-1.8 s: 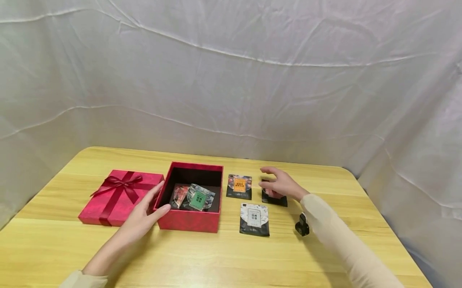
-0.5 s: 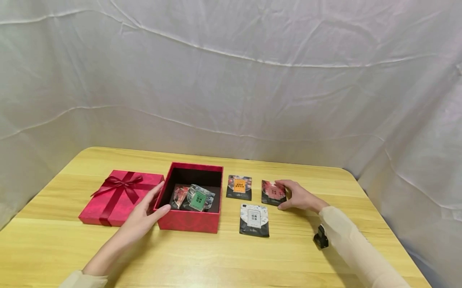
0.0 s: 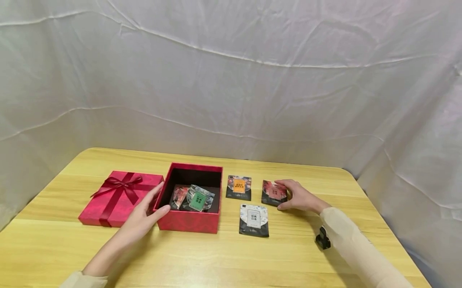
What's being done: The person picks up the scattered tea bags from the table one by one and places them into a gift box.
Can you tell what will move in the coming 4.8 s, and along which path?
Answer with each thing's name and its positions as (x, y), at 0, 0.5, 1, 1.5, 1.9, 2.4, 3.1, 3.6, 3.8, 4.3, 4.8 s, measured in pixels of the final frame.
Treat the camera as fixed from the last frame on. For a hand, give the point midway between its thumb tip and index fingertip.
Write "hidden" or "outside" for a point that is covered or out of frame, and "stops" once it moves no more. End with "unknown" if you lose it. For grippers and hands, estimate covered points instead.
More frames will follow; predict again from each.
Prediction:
red and black tea bag: (274, 193) (275, 193) (275, 192) (273, 192) (270, 194) (267, 197) (264, 200) (258, 201) (257, 199) (251, 193) (242, 187)
right hand: (277, 194) (277, 193) (278, 193) (276, 193) (274, 196) (271, 199) (268, 203) (262, 204) (260, 202) (255, 196) (246, 189)

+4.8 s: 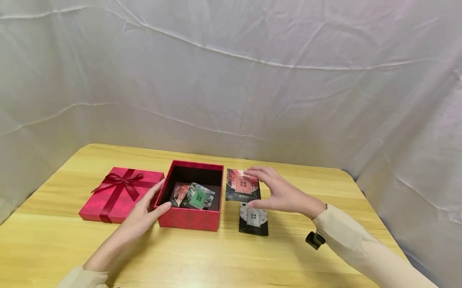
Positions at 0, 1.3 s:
red and black tea bag: (243, 186) (214, 179)
right hand: (247, 188) (217, 180)

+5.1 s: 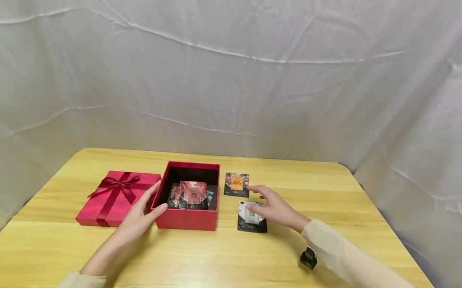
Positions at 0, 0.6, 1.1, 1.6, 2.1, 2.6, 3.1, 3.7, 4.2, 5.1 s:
white and black tea bag: (252, 217) (252, 217) (252, 217) (252, 217) (254, 213) (255, 212) (257, 208) (258, 201) (256, 192) (236, 178)
right hand: (248, 197) (254, 212) (256, 217) (257, 217) (257, 214) (259, 212) (262, 207) (263, 202) (262, 192) (242, 177)

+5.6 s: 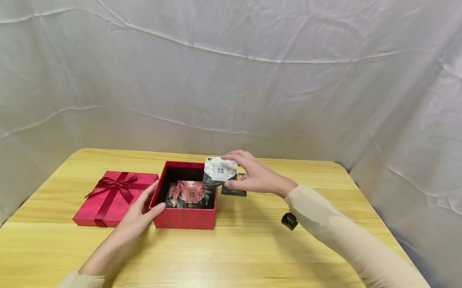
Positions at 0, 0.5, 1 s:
white and black tea bag: (220, 172) (203, 175) (190, 168)
right hand: (225, 171) (207, 173) (193, 165)

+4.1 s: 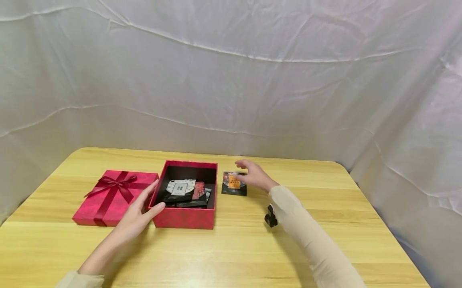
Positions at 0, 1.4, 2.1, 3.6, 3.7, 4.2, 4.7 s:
black tea bag with orange label: (235, 183) (235, 182) (238, 181) (240, 193) stops
right hand: (236, 169) (240, 182) (244, 182) (246, 194) (247, 194) stops

